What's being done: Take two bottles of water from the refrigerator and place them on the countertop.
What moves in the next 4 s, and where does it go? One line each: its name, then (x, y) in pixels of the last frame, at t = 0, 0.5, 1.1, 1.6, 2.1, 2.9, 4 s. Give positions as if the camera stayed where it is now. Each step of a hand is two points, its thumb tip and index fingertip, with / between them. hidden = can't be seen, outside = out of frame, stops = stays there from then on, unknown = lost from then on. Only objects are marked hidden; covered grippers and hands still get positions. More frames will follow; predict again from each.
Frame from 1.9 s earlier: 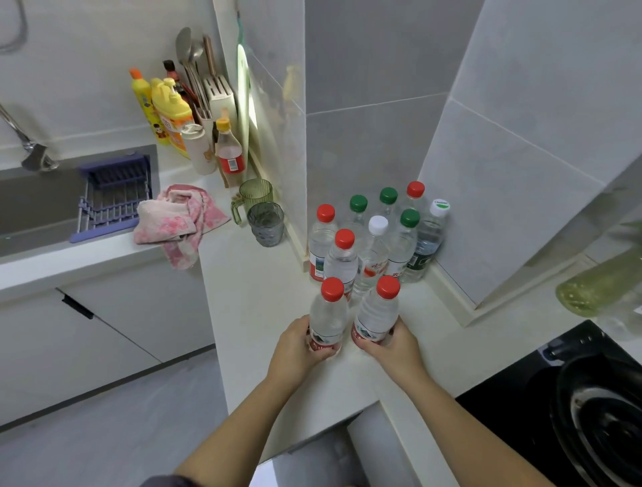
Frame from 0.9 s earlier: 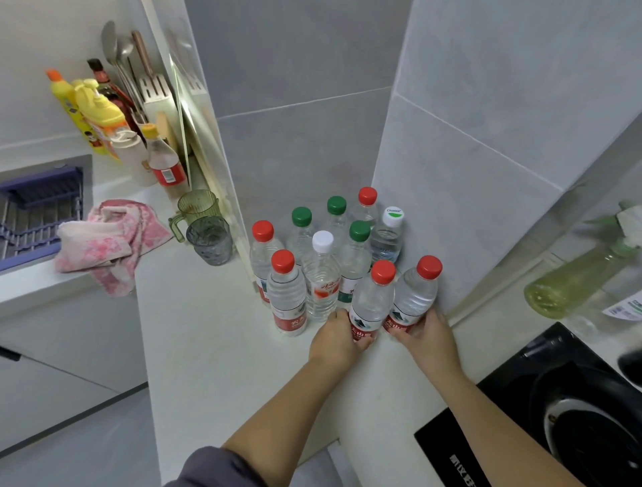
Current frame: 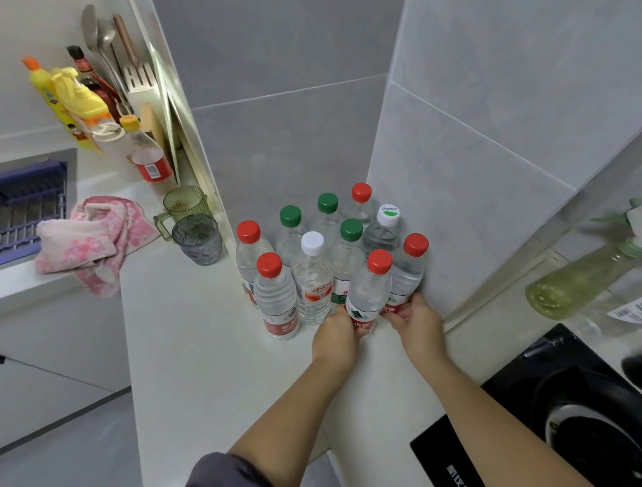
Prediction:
left hand: (364, 326)/(343, 317) (352, 335)/(333, 328) (295, 321)/(277, 342) (272, 332)/(244, 283) (276, 321)/(251, 281) (197, 411)/(162, 344) unknown
right hand: (383, 314)/(401, 308) (371, 333)/(401, 299) (345, 324)/(404, 295) (302, 347)/(342, 319) (301, 328)/(332, 304) (284, 403)/(307, 350) unknown

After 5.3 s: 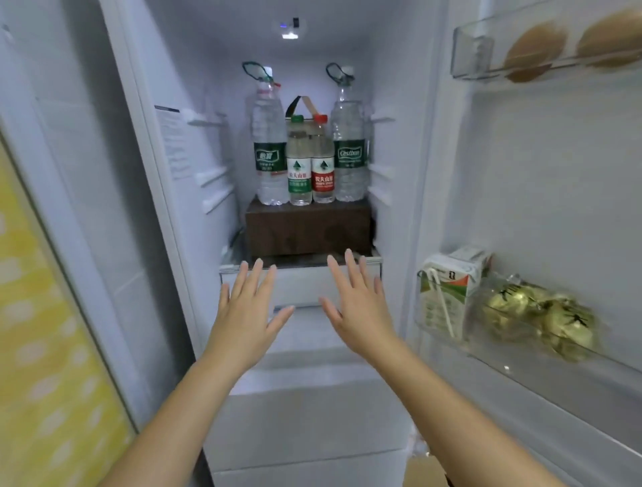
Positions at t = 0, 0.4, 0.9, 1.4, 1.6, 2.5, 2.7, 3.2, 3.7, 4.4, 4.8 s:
small green-capped water bottle: (299, 163) (299, 163) (299, 163) (296, 164) (294, 165) (294, 167) (295, 168) (284, 189) (286, 291) (286, 303) (313, 349)
small red-capped water bottle: (322, 161) (322, 161) (322, 161) (321, 161) (321, 158) (328, 167) (329, 167) (332, 177) (335, 288) (339, 301) (387, 363)
left hand: (291, 303)/(270, 262) (285, 185)/(274, 157) (304, 115)/(294, 104) (307, 117)/(297, 122) (304, 114)/(292, 120) (306, 160)/(291, 153) (306, 166)/(296, 157) (297, 193)/(284, 182) (297, 297)/(281, 282) (303, 307)/(286, 290) (334, 373)/(321, 339)
right hand: (322, 294)/(332, 254) (311, 182)/(322, 154) (315, 116)/(322, 98) (314, 115)/(320, 117) (316, 106)/(323, 104) (312, 165)/(328, 155) (312, 175)/(322, 161) (311, 187)/(328, 174) (308, 298)/(326, 281) (315, 307)/(337, 283) (355, 390)/(375, 359)

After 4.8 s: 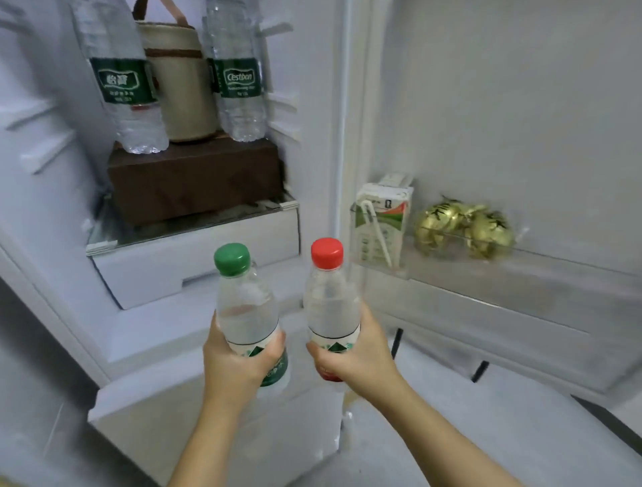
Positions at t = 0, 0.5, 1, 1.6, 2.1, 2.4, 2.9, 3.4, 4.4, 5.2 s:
small green-capped water bottle: (250, 318) (640, 484) outside outside hidden hidden hidden hidden hidden hidden
small red-capped water bottle: (332, 309) outside outside hidden hidden hidden hidden hidden hidden hidden
left hand: (285, 340)/(259, 306) outside/(632, 455) outside outside unknown
right hand: (310, 349)/(326, 311) outside outside unknown

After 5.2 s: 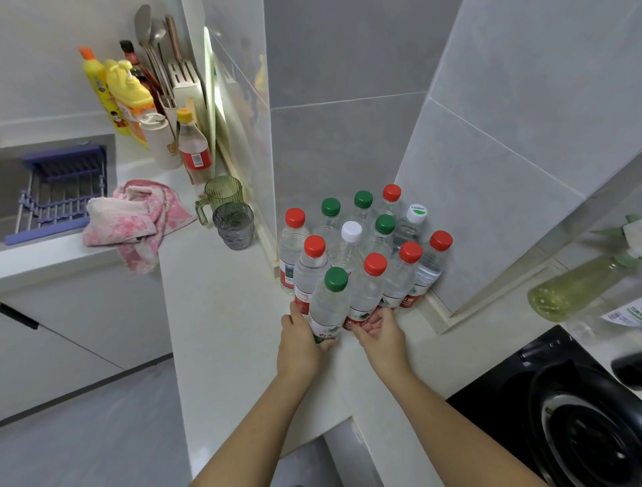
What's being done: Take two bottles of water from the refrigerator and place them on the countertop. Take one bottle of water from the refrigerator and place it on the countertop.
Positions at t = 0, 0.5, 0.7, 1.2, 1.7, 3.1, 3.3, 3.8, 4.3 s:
left hand: (338, 337)/(302, 301) (338, 347)/(292, 297) (325, 344)/(281, 279) (324, 342)/(284, 274) (322, 342)/(283, 273) outside outside unknown
right hand: (349, 328)/(368, 324) (357, 338)/(379, 324) (349, 342)/(406, 304) (331, 335)/(404, 301) (355, 332)/(400, 310) outside/(337, 418) outside unknown

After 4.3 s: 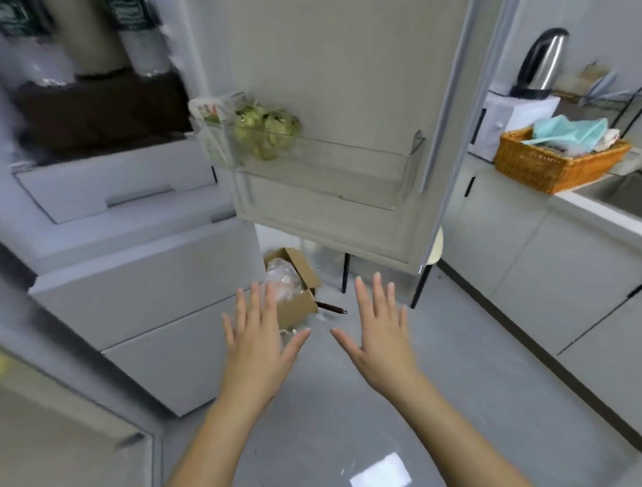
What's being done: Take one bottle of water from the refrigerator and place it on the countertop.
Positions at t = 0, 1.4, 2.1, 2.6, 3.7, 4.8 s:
large green-label water bottle with handle: (28, 25) (28, 25) outside outside outside outside
left hand: (305, 327)/(263, 279) (60, 102)/(5, 81) (55, 40)/(11, 28) (44, 43)/(3, 31) (54, 51)/outside (88, 84)/(28, 24)
right hand: (332, 324)/(361, 276) (96, 99)/(103, 65) (102, 86)/(104, 62) (99, 87)/(107, 66) outside outside

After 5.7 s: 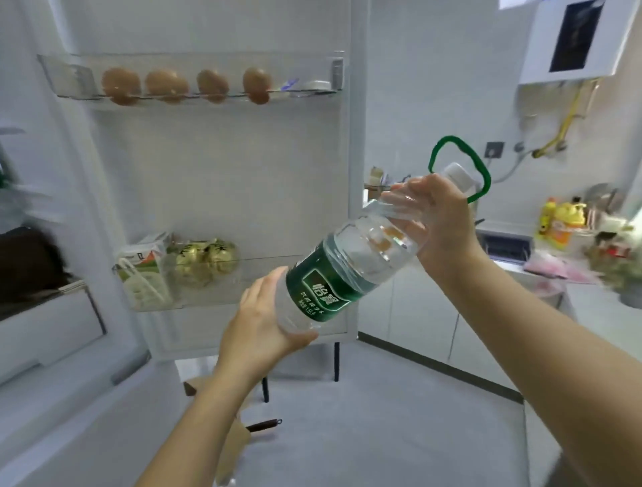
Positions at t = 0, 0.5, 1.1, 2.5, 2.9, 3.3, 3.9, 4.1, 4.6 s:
large green-label water bottle with handle: (363, 256) (495, 304) (581, 335) outside outside outside outside outside outside
left hand: (319, 334)/(295, 265) (444, 347)/(439, 295) (515, 363)/(515, 313) outside outside outside outside outside outside
right hand: (407, 188)/(407, 189) (551, 260)/(545, 258) outside outside outside outside outside outside outside

